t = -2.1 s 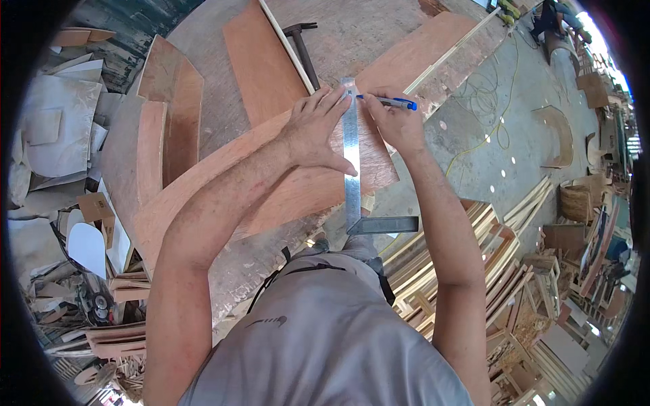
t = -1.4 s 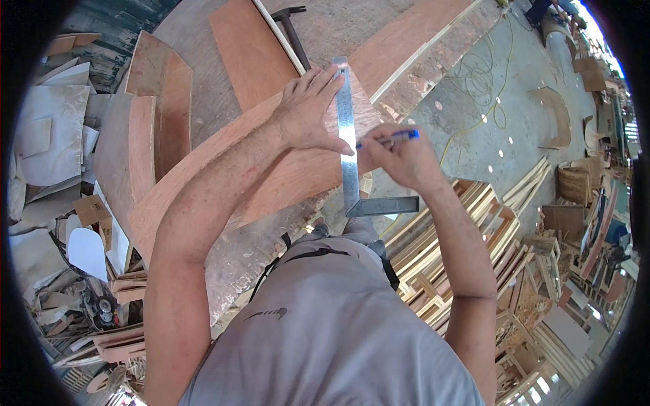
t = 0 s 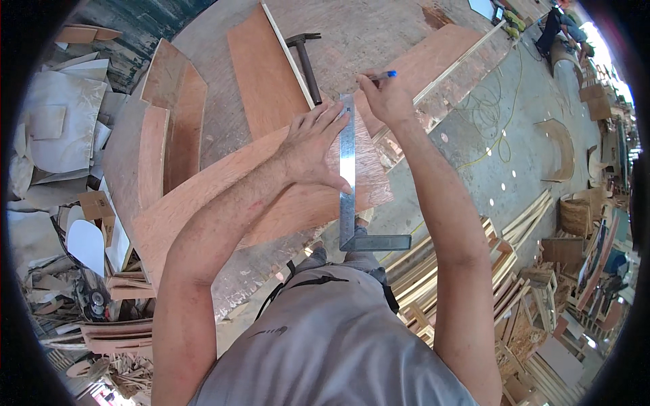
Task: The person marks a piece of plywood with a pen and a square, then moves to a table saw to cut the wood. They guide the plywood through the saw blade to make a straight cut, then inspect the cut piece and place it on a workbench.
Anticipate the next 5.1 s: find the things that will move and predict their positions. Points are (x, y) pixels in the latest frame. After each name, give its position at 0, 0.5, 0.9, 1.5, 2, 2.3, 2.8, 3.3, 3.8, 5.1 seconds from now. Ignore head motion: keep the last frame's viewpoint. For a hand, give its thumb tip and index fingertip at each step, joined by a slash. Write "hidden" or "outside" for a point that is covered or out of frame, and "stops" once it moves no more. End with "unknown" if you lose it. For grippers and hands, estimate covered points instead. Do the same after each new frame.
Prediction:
blue ballpoint pen: (378, 77) (366, 233) (440, 254) (291, 256) (311, 201) (301, 189) (293, 166) (286, 148) (267, 155) (327, 189)
steel try square: (347, 185) (349, 185) (456, 197) (261, 238) (243, 232) stops
rectangular plywood panel: (269, 193) (269, 193) (259, 184) (121, 242) (195, 311) (219, 331) (238, 325) (239, 322) (235, 315) (232, 306)
rectangular plywood panel: (266, 76) (266, 76) (266, 76) (266, 76) (266, 76) (266, 76) (261, 94) (251, 80) (243, 81) (261, 131)
left hand: (341, 191)/(343, 114) (347, 188)/(347, 115) (236, 156)/(223, 162) (91, 278)/(100, 277) (197, 357)/(211, 354) (228, 376)/(239, 368) (249, 374)/(265, 374) (244, 375)/(259, 378) (239, 367)/(253, 370) (233, 358)/(248, 361)
right hand: (363, 77)/(369, 83) (344, 240)/(360, 220) (420, 248)/(437, 241) (290, 261)/(282, 252) (305, 190)/(301, 195) (291, 180)/(288, 190) (280, 148)/(279, 159) (274, 124)/(268, 128) (247, 124)/(240, 131) (338, 186)/(326, 176)

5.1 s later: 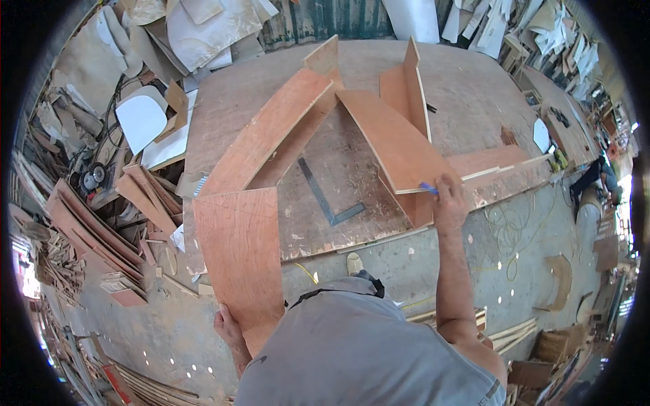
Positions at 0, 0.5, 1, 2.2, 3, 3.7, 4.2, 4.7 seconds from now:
blue ballpoint pen: (433, 190) (469, 232) (411, 204) (474, 201) (474, 207) (416, 215) (504, 190) hidden
rectangular plywood panel: (244, 266) (246, 249) (253, 248) (237, 245) (202, 253) (215, 247) (227, 242) (191, 287)
rectangular plywood panel: (396, 140) (416, 152) (414, 151) (439, 156) (443, 138) (449, 163) (456, 153) (445, 132)
left hand: (221, 306)/(231, 319) (218, 292)/(227, 306) (226, 287)/(233, 302) (216, 291)/(228, 297) (196, 299)/(207, 290) (204, 289)/(213, 282) (209, 280)/(222, 289) (178, 315)/(195, 317)
right hand: (438, 192)/(439, 180) (477, 218)/(469, 215) (413, 184)/(406, 190) (489, 184)/(478, 179) (498, 197)/(485, 183) (421, 194)/(409, 199) (497, 191)/(501, 189) (472, 162)/(477, 170)

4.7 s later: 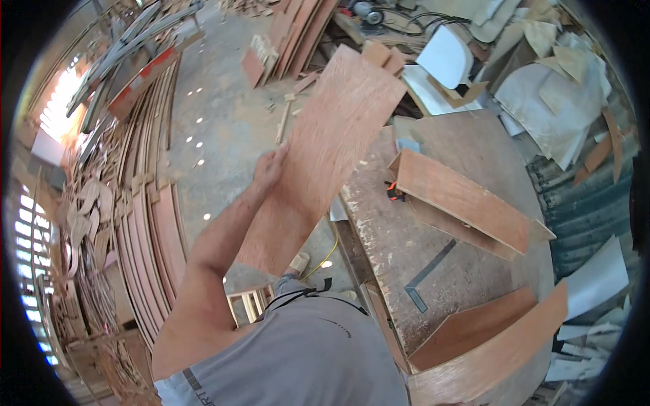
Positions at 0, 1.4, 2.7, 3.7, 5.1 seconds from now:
blue ballpoint pen: hidden (431, 250) (420, 243) hidden hidden
rectangular plywood panel: (320, 157) (231, 159) (197, 148) (246, 164) (169, 90)
rectangular plywood panel: (493, 357) (422, 162) (407, 179) (409, 201) (301, 29)
left hand: (285, 146)/(284, 165) (185, 110)/(197, 111) (168, 117)/(169, 121) (225, 144)/(225, 154) (148, 107)/(154, 112)
right hand: (474, 387)/(465, 392) (420, 242)/(416, 241) (414, 231)/(410, 228) (453, 281)/(473, 280) (285, 2)/(303, 2)

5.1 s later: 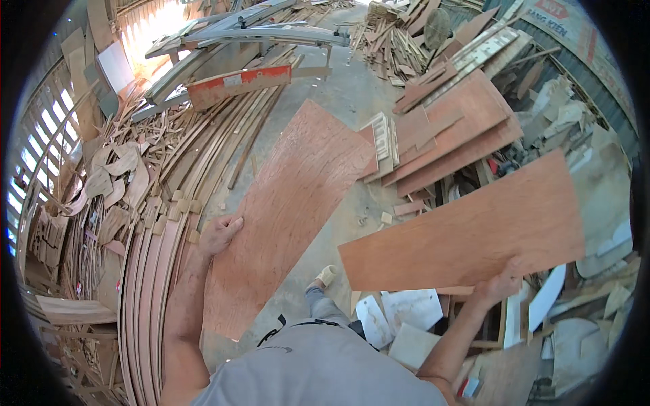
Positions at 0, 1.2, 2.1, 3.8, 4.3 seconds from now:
rectangular plywood panel: (281, 208) (337, 48) (352, 12) (311, 17) (347, 18)
rectangular plywood panel: (477, 231) (430, 106) (389, 37) (294, 21) (300, 25)
left hand: (239, 221)/(245, 228) (322, 46)/(319, 51) (343, 8)/(344, 12) (312, 16)/(314, 20) (353, 15)/(353, 17)
right hand: (517, 257)/(522, 253) (439, 85)/(443, 94) (401, 22)/(401, 23) (305, 4)/(302, 7) (287, 13)/(285, 18)

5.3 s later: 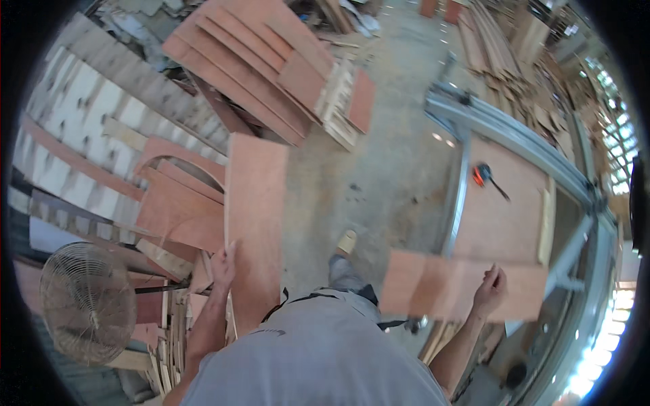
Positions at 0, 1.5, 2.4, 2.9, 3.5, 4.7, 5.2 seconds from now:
rectangular plywood panel: (256, 233) (368, 25) outside (398, 3) outside (445, 19) (434, 36)
left hand: (233, 244)/(236, 254) (363, 25)/(359, 29) outside/(387, 1) (411, 1)/(414, 4) outside (446, 12)/(449, 15) (443, 30)/(447, 34)
right hand: (498, 264)/(495, 265) (442, 15)/(444, 19) outside outside outside outside outside

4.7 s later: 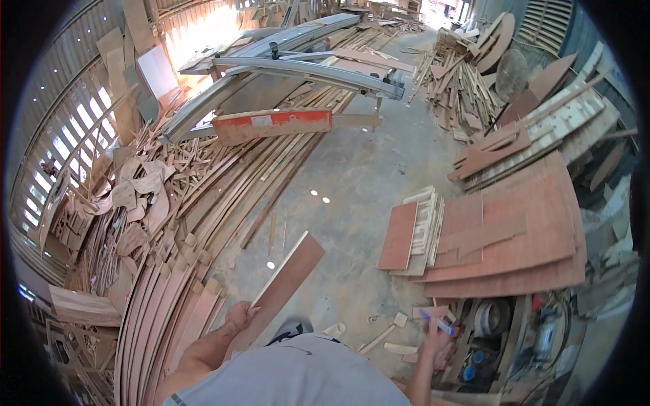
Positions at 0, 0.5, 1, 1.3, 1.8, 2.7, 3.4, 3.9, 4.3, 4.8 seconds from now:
rectangular plywood panel: (274, 294) (378, 159) (467, 72) (462, 52) (461, 45) (391, 16) (340, 12) (320, 24) (298, 38) (294, 43)
table saw sliding carriage: (305, 67) (305, 67) (305, 67) (305, 67) (305, 67) (363, 48) (356, 48) stops
left hand: (260, 311)/(253, 314) (361, 166)/(352, 168) (452, 80)/(449, 81) (451, 56)/(449, 60) (408, 69)/(408, 81) (406, 81)/(404, 88) (406, 61)/(407, 66) (331, 25)/(331, 29) (310, 35)/(314, 38) (306, 38)/(310, 41)
right hand: (435, 318)/(436, 318) (476, 89)/(471, 82) (499, 99)/(498, 100) (475, 68)/(470, 69) (467, 49)/(468, 52) (399, 10)/(395, 12) (340, 2)/(337, 6) (311, 20)/(311, 23) (315, 31)/(315, 34) (314, 55)/(310, 58)

